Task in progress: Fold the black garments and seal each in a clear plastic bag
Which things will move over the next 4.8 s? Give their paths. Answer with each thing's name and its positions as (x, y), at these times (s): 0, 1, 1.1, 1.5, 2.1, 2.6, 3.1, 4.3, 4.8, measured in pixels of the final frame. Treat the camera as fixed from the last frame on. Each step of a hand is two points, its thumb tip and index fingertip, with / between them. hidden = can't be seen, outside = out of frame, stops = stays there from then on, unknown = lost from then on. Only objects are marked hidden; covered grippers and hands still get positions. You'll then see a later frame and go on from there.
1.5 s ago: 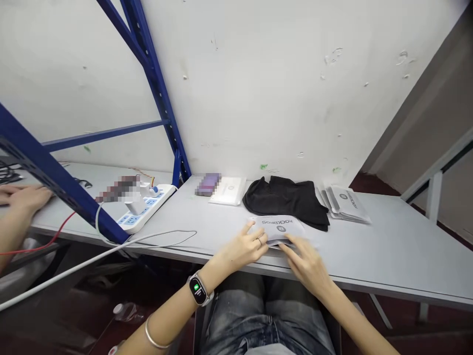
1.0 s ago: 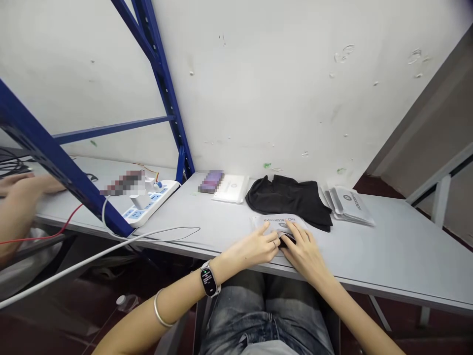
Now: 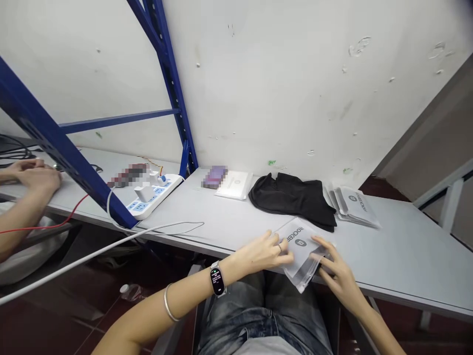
frosted plastic zip bag: (302, 250) (242, 181) stops
black garment: (307, 256) (313, 251) (313, 251) (306, 246) (288, 238) (292, 241) (285, 231) (320, 154) (297, 195)
left hand: (283, 256)/(289, 253) (229, 196)/(232, 186) (234, 199)/(231, 184) (236, 197)/(238, 190) (300, 270)/(307, 253) (283, 246)/(285, 248) (266, 222)/(273, 212) (263, 151)/(266, 151) (252, 203)/(259, 198)
right hand: (320, 266)/(307, 258) (328, 255)/(322, 247) (328, 253)/(322, 246) (326, 248)/(317, 240) (307, 241)/(302, 230) (311, 244)/(308, 234) (316, 233)/(312, 219) (379, 142)/(377, 140) (349, 218)/(343, 206)

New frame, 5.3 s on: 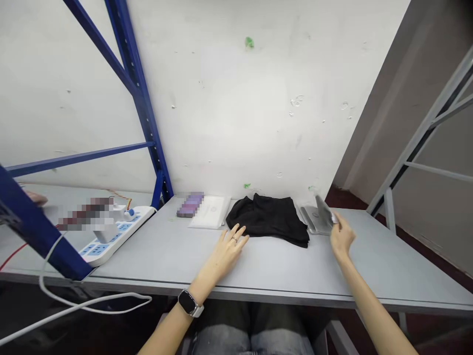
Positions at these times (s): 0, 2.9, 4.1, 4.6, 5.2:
frosted plastic zip bag: (325, 213) (231, 258) (254, 261) (254, 262) (247, 262)
black garment: (325, 213) (231, 259) (254, 261) (254, 262) (250, 268)
left hand: (237, 247)/(249, 238) (260, 286)/(267, 284) (221, 281)/(224, 286) (229, 282)/(231, 289) (237, 292)/(241, 301)
right hand: (334, 223)/(328, 211) (266, 285)/(263, 292) (294, 286)/(290, 286) (279, 293)/(265, 290) (257, 279)/(249, 267)

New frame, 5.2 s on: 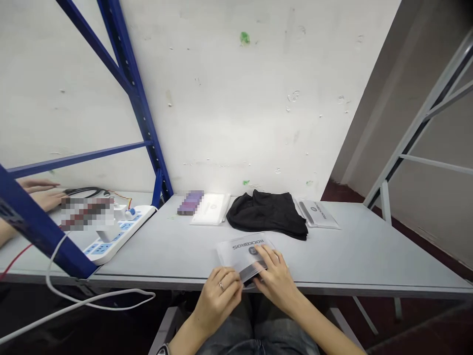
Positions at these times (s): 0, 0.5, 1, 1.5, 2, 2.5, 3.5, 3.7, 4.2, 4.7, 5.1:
frosted plastic zip bag: (248, 254) (250, 263) (222, 214) (215, 205) stops
black garment: (251, 260) (259, 274) (282, 270) (280, 267) (278, 264) (276, 259) (258, 254) (259, 256) (262, 251) (312, 278) (288, 180)
left hand: (239, 283)/(243, 292) (230, 281)/(252, 273) (186, 248)/(203, 222) (197, 225)/(209, 208) (220, 227)/(218, 216) (225, 225)/(226, 215) (229, 249)/(234, 236) (244, 248)/(250, 238) (206, 238)/(206, 240) (234, 255)/(232, 239) (239, 175)/(241, 171)
right hand: (258, 271)/(250, 260) (283, 282)/(265, 281) (294, 264)/(289, 262) (294, 264)/(287, 262) (292, 262)/(283, 257) (291, 261)/(280, 253) (282, 249)/(278, 237) (276, 243)/(270, 233) (314, 240)/(314, 243) (392, 244)/(384, 231) (344, 172)/(342, 170)

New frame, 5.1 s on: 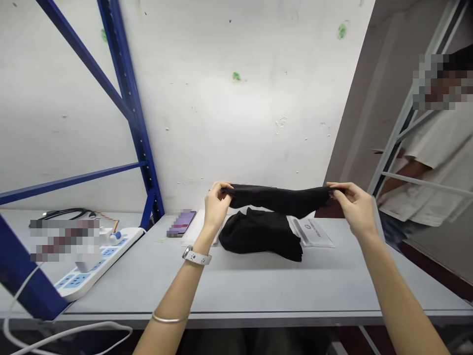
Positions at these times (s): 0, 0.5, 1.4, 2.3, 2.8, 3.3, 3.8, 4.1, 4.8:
frosted plastic zip bag: (313, 232) (313, 229) (304, 240) (225, 279) (229, 278) (247, 274) (246, 272) (240, 273) (244, 299)
black garment: (279, 199) (261, 229) stops
black garment: (313, 232) (312, 229) (305, 241) (226, 280) (232, 279) (250, 275) (249, 275) (243, 280) (263, 312)
left hand: (231, 196)/(233, 192) (222, 242)/(230, 235) (220, 288)/(229, 270) (251, 319)/(258, 318) (235, 300)/(238, 305) (217, 294)/(218, 297) (223, 294)/(226, 296) (228, 296)/(234, 299) (231, 309)/(251, 293)
right hand: (331, 192)/(328, 190) (307, 243)/(302, 233) (317, 268)/(314, 268) (260, 321)/(251, 326) (272, 305)/(268, 312) (288, 295)/(283, 297) (265, 294)/(252, 292) (254, 292)/(245, 280) (276, 304)/(261, 310)

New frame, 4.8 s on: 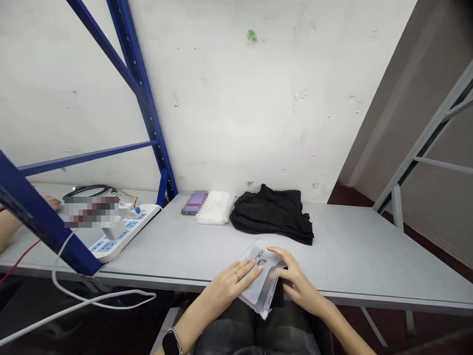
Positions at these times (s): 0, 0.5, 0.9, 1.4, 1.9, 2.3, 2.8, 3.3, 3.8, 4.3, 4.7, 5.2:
frosted plastic zip bag: (259, 275) (221, 216) (216, 206) stops
black garment: (272, 286) (300, 264) (297, 263) (270, 265) (263, 264) (258, 253) (256, 263) (283, 311) (291, 178) (274, 208) (271, 216) (273, 235)
pile of black garments: (271, 217) (271, 217) (271, 217) (271, 217) (271, 217) (271, 217) (271, 217) (271, 217) (271, 217) (271, 217) (272, 221) (275, 238)
left hand: (242, 281)/(262, 268) (200, 238)/(214, 218) (203, 217)/(212, 205) (260, 263)/(265, 244) (233, 261)/(241, 257) (231, 246)/(239, 236) (211, 243)/(215, 246) (231, 271)/(229, 281) (245, 181)/(253, 178) (250, 207)/(255, 206) (259, 225)/(258, 220) (264, 232)/(262, 219)
right hand: (285, 280)/(271, 284) (311, 256)/(306, 253) (310, 261)/(303, 254) (286, 273)/(277, 254) (292, 278)/(282, 268) (300, 257)/(291, 244) (298, 255)/(295, 255) (354, 285)/(351, 291) (346, 188)/(338, 183) (302, 218)/(298, 209) (284, 229)/(282, 223) (270, 224)/(270, 214)

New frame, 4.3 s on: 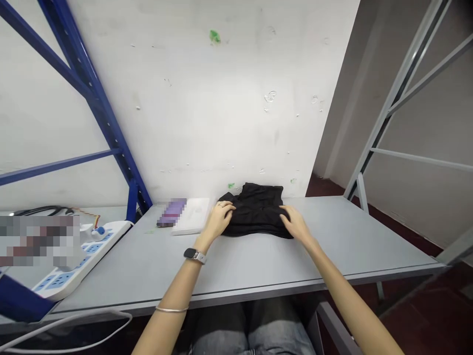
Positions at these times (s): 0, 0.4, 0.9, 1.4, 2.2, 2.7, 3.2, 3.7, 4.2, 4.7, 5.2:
black garment: (255, 209) (254, 217) (257, 236) (256, 228) (254, 221) (252, 221) (252, 210) (249, 223) (248, 260) (244, 257) (240, 259)
pile of black garments: (255, 217) (254, 222) (257, 240) (254, 231) (252, 223) (249, 219) stops
left hand: (231, 211)/(236, 209) (242, 229)/(241, 223) (247, 235)/(245, 222) (245, 227)/(242, 216) (240, 221)/(240, 210) (223, 238)/(236, 225) (223, 221)/(229, 218) (207, 246)/(209, 245) (189, 283)/(194, 286) (196, 243)/(195, 240) (191, 259)/(187, 256)
right hand: (282, 215)/(279, 207) (267, 228)/(265, 223) (253, 226)/(252, 215) (258, 218)/(257, 211) (273, 211)/(274, 205) (275, 236)/(273, 226) (286, 219)/(278, 215) (299, 238)/(289, 236) (304, 275)/(298, 276) (283, 229)/(282, 225) (238, 285)/(231, 261)

